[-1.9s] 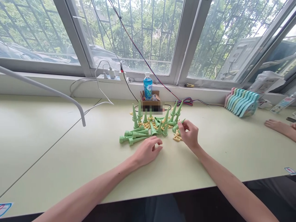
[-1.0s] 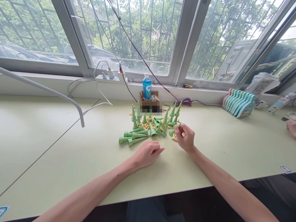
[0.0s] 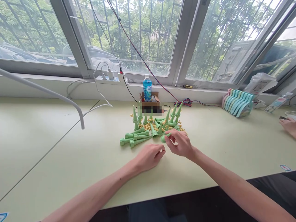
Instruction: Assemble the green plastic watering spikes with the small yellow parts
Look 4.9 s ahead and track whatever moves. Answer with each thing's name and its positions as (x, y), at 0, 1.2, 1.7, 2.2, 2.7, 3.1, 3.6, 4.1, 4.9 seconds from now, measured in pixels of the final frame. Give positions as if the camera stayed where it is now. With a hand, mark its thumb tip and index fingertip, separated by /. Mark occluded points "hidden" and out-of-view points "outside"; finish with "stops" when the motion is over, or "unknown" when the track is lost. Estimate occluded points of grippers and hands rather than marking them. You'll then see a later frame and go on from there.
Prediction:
green plastic watering spike with yellow valve: (165, 138) (146, 108) stops
left hand: (164, 151)/(162, 157) (163, 152)/(163, 157) (163, 152)/(163, 157) (163, 152)/(162, 158) (161, 149)/(159, 154) (147, 136)/(147, 137) (147, 139)/(146, 139) (148, 137)/(147, 144) (146, 137)/(149, 142)
right hand: (166, 136)/(165, 136) (145, 102)/(148, 105) (145, 106)/(147, 109) (145, 110)/(146, 113) (174, 127)/(177, 135) (176, 124)/(178, 130) (175, 130)/(175, 132) (176, 133)/(177, 135) (174, 137)/(176, 138)

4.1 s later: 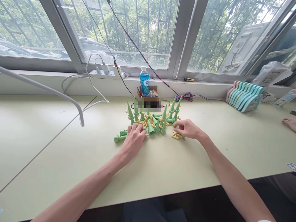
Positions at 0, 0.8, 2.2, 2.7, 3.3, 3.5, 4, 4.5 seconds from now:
green plastic watering spike: hidden (143, 135) (148, 144) (149, 142) (152, 142) stops
small yellow plastic valve: hidden (173, 135) (159, 137) stops
left hand: (145, 134)/(144, 141) (143, 134)/(147, 138) (150, 135)/(149, 137) (150, 134)/(150, 135) (154, 133)/(149, 138) (155, 134)/(149, 138) (156, 135)/(147, 142) (157, 138)/(154, 141)
right hand: (175, 129)/(176, 131) (172, 133)/(175, 135) (160, 139)/(161, 141) (160, 137)/(161, 135) (161, 137)/(159, 138) (161, 137)/(159, 139) stops

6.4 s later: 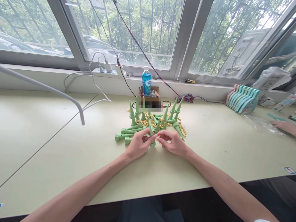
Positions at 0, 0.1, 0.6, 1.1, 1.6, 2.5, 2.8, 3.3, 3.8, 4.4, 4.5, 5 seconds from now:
green plastic watering spike: (152, 142) (152, 142) (152, 141) (152, 133) (156, 136) (157, 137) (157, 136) (158, 134) (157, 135) stops
small yellow plastic valve: (157, 137) (157, 137) (158, 136) (159, 135) (160, 134) stops
left hand: (158, 136)/(154, 139) (158, 136)/(153, 139) (157, 138)/(153, 141) (150, 130)/(152, 131) (154, 130)/(152, 145) (158, 139)/(157, 132) (157, 139)/(159, 130) (153, 133)/(152, 146) (160, 143)/(156, 143) (156, 139)/(158, 130) (155, 136)/(155, 128) (158, 138)/(152, 141)
right hand: (158, 139)/(156, 139) (157, 141)/(156, 138) (157, 140)/(159, 146) (160, 135)/(161, 141) (162, 133)/(160, 137) (164, 131)/(168, 142) (165, 131)/(169, 142) (166, 131)/(167, 139) (163, 132)/(167, 142) (164, 131)/(167, 142) (165, 131)/(168, 140) (163, 132)/(165, 140)

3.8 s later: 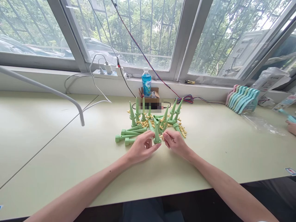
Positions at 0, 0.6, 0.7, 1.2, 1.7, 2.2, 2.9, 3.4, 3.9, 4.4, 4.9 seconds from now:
left hand: (160, 144)/(156, 144) (156, 140)/(158, 131) (156, 137)/(155, 129) (158, 139)/(152, 142) (156, 139)/(158, 136) (158, 137)/(154, 143) (157, 140)/(159, 133) (155, 134)/(153, 143) (159, 140)/(155, 143) (153, 140)/(159, 136) (157, 140)/(151, 147)

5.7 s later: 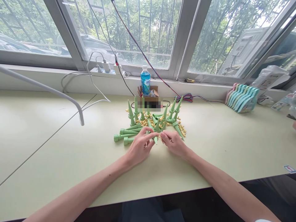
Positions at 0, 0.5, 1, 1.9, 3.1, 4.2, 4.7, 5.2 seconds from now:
left hand: (153, 140)/(160, 136) (152, 135)/(154, 130) (157, 136)/(152, 140) (153, 132)/(150, 146) (155, 133)/(152, 138) (156, 139)/(156, 134) (158, 139)/(159, 140) (158, 140)/(160, 135)

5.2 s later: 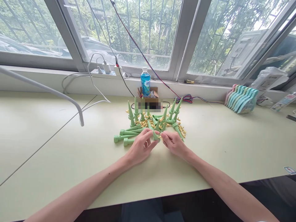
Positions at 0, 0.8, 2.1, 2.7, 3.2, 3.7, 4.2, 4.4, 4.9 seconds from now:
left hand: (158, 141)/(160, 136) (158, 140)/(154, 141) (157, 136)/(155, 144) (158, 139)/(157, 137) (156, 134)/(155, 147) (160, 144)/(156, 137) (157, 140)/(160, 135) (155, 140)/(160, 136) (153, 135)/(153, 136)
right hand: (162, 133)/(168, 144) (162, 134)/(165, 142) (161, 135)/(161, 141) (162, 133)/(167, 144) (162, 133)/(161, 139) (161, 134)/(166, 144) (162, 134)/(168, 145) (161, 134)/(169, 145) (164, 132)/(164, 141)

